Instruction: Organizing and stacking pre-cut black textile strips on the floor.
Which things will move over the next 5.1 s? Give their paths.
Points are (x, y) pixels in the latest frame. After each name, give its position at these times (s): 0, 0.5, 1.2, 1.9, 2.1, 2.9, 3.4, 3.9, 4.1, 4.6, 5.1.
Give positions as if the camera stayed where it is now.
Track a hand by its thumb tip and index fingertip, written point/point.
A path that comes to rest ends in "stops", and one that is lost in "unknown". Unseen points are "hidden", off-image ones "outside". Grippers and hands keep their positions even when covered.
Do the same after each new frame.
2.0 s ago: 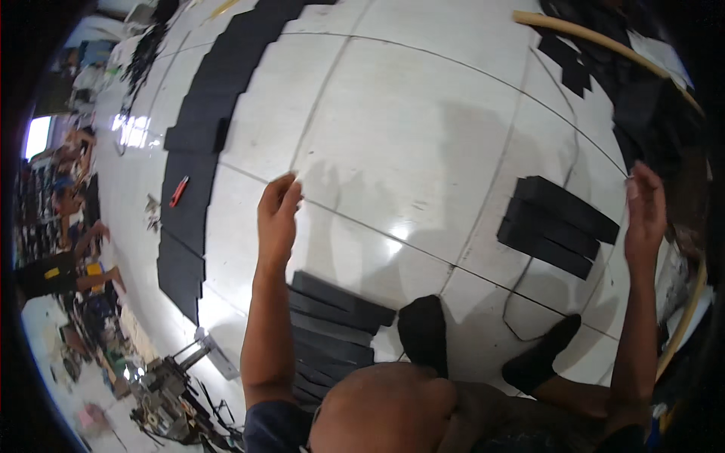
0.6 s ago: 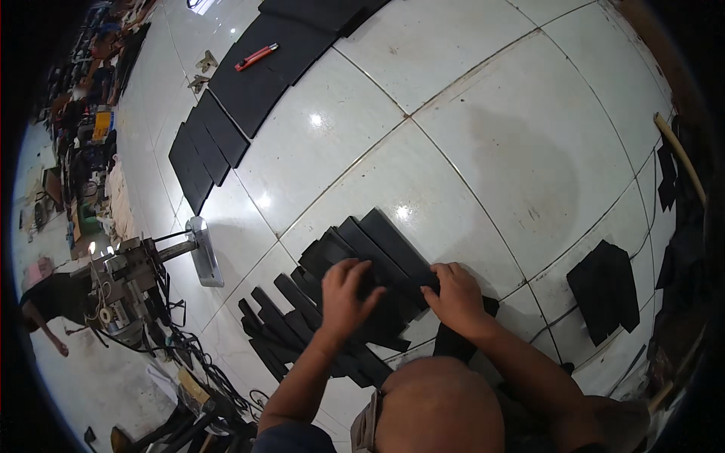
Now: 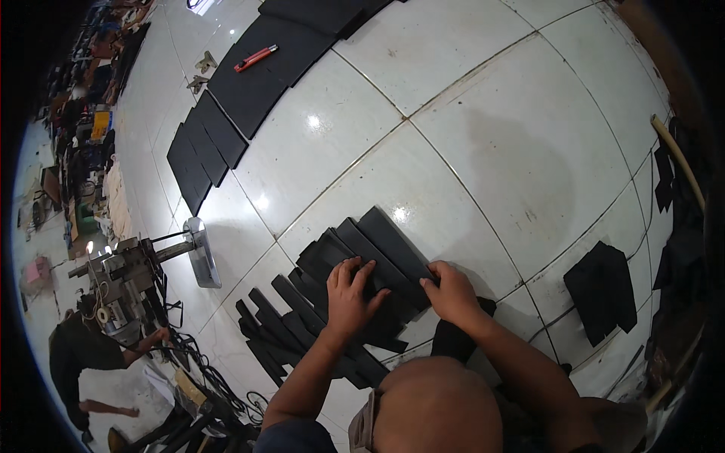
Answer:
flared stack of black textile strips: (398, 245) (460, 189) (475, 195) stops
narrow bundle of black textile strips: (378, 256) (378, 256) (378, 256) (414, 224) (412, 218) (485, 188) (474, 194) hidden hidden hidden hidden
straight bundle of black textile strips: hidden hidden hidden (367, 278) (367, 278) (367, 278) (367, 278) (350, 288) (352, 290) (400, 251) (403, 245)
left hand: (385, 292)/(371, 262) (384, 270)/(393, 245) (365, 271)/(381, 263) (293, 247)/(286, 237) (335, 247)/(332, 245) (394, 223)/(372, 209) (349, 313)/(335, 305) (373, 320)/(354, 306) (372, 317)/(353, 304) (371, 315)/(354, 304) (360, 303)/(339, 297)
right hand: (422, 280)/(430, 268) (487, 222)/(491, 213) (426, 289)/(427, 268) (452, 255)/(453, 242) (447, 250)/(449, 238) (511, 231)/(513, 213) (438, 293)/(438, 275) (384, 295)/(388, 273) (383, 295)/(387, 274) (432, 255)/(435, 233) (435, 255)/(442, 224)

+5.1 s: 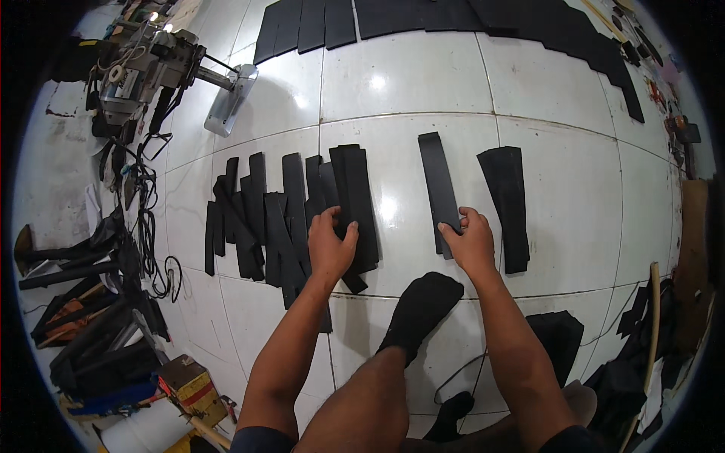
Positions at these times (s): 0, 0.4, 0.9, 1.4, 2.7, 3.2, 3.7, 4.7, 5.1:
thin bundle of black textile strips: hidden hidden hidden hidden (470, 181) (437, 242) (345, 255) (373, 200) (368, 201)
left hand: (352, 225)/(336, 209) (355, 218)/(343, 205) (349, 222)/(340, 210) (348, 229)/(340, 216) (400, 239)/(398, 224) (396, 228)/(449, 229) (360, 268)/(340, 247) (355, 231)/(350, 219) (352, 233)/(351, 206)
right hand: (444, 227)/(462, 210) (437, 233)/(464, 204) (438, 236)/(467, 203) (449, 261)/(461, 212) (492, 230)/(492, 214) (457, 305)/(450, 278) (371, 273)/(372, 260) (375, 213)/(383, 214) (361, 228)/(388, 210)

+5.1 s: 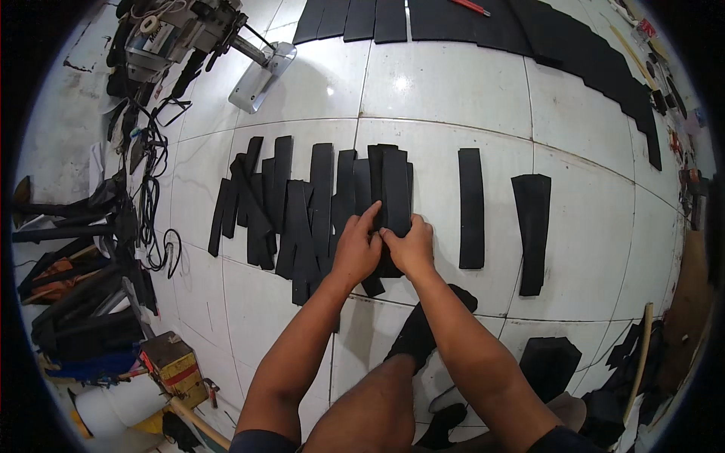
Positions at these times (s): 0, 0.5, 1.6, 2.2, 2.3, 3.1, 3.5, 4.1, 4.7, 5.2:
straight bundle of black textile strips: (471, 208) (471, 208) (471, 208) (471, 208) (471, 208) (471, 208) (471, 208) (471, 208) (461, 214) (452, 218)
thin bundle of black textile strips: (395, 204) (397, 203) (422, 210) (365, 256) (373, 262) (454, 305) (467, 297) (467, 203) (459, 210) hidden
left hand: (376, 235)/(379, 207) (370, 223)/(378, 197) (380, 204)/(376, 187) (313, 180)/(318, 161) (332, 180)/(340, 161) (412, 287)/(421, 282) (423, 289)/(437, 282) (465, 162)/(486, 138) (453, 174)/(454, 147) (444, 183)/(447, 166)
right hand: (384, 231)/(413, 216) (383, 229)/(412, 215) (413, 229)/(433, 218) (410, 290)/(391, 273) (413, 304)/(396, 291) (475, 333)/(484, 330) (468, 332)/(486, 322) (460, 245)/(474, 245) (452, 262)/(472, 260) (437, 269)/(453, 269)

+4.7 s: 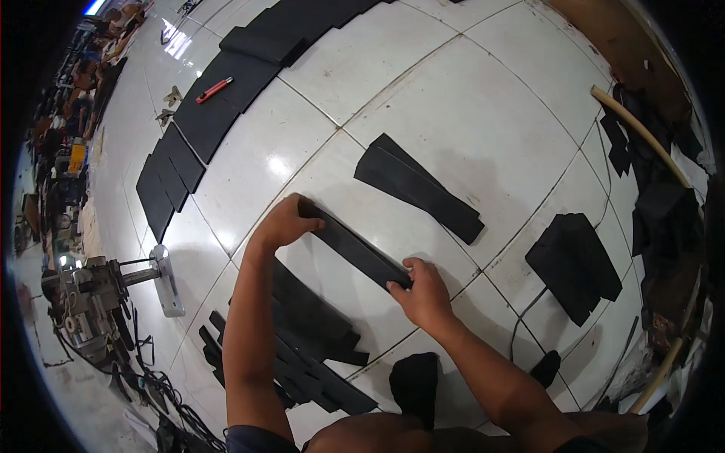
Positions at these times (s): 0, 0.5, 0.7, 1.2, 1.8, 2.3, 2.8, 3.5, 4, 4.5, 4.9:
flared stack of black textile strips: (418, 188) (418, 188) (418, 188) (418, 188) (432, 207) (415, 217) (418, 224) (417, 217) (410, 210) stops
straight bundle of black textile strips: (355, 246) (349, 258) (399, 223) (432, 193) hidden hidden hidden hidden hidden hidden hidden
left hand: (320, 224)/(305, 202) (317, 241)/(310, 225) (355, 199)/(355, 172) (393, 167)/(408, 139) (410, 212)/(417, 189) (402, 236)/(416, 197) (406, 244)/(423, 199) (403, 236)/(414, 195) (362, 225)/(360, 189) (357, 231)/(351, 193) (356, 231)/(351, 198)
right hand: (392, 283)/(408, 261) (386, 300)/(400, 284) (438, 270)/(452, 252) (465, 230)/(479, 215) (460, 237)/(471, 212) (449, 255)/(456, 223) (458, 251)/(465, 206) (451, 230)/(489, 185) (445, 233)/(454, 197) (446, 228)/(456, 188) (444, 224)/(456, 191)

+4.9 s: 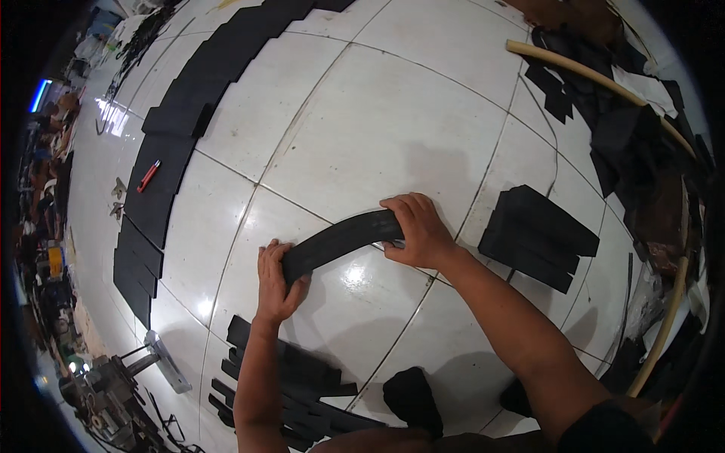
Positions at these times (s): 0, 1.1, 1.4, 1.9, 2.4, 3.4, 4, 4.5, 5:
flared stack of black textile strips: (342, 238) (548, 251) (539, 244) (536, 240) (537, 240) (539, 246) stops
fanned bundle of black textile strips: hidden hidden hidden hidden hidden (280, 338) (275, 331) (308, 305) (305, 314)
left hand: (305, 274)/(290, 245) (525, 234)/(492, 203) (513, 224)/(479, 196) (514, 212)/(470, 194) (514, 203)/(481, 202) (303, 380)/(299, 373) (299, 387)/(297, 381) (271, 370)/(259, 365) (352, 391)/(346, 389)
right hand: (385, 241)/(386, 206) (584, 274)/(585, 264) (572, 265)/(571, 258) (579, 259)/(573, 257) (590, 243)/(570, 239) (335, 381)/(323, 348) (320, 350)/(314, 336) (357, 320)/(354, 302) (368, 383)/(364, 373)

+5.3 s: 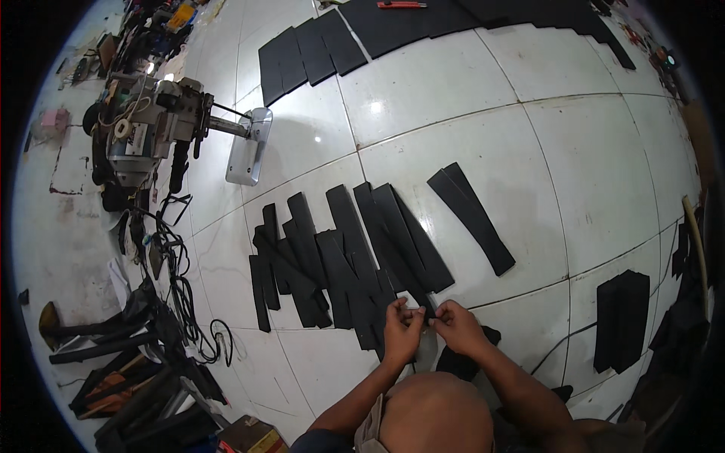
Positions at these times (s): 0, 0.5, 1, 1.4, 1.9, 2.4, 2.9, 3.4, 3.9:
single black textile strip: (401, 256) (405, 259) (411, 263) (423, 257) (420, 257) (415, 254) (396, 242) (397, 232) (397, 232)
left hand: (421, 309)/(407, 301) (425, 309)/(419, 303) (430, 304)/(426, 301) (440, 311)/(437, 304) (433, 315)/(432, 309) (404, 311)/(401, 305) (397, 305)/(391, 298) (412, 273)/(392, 256) (415, 270)/(400, 253)
right hand: (430, 322)/(438, 317) (439, 319)/(446, 312) (445, 324)/(449, 316) (455, 315)/(458, 309) (450, 309)/(453, 300) (443, 306)/(447, 294) (417, 301)/(419, 287) (439, 277)/(443, 262) (429, 269)/(438, 252)

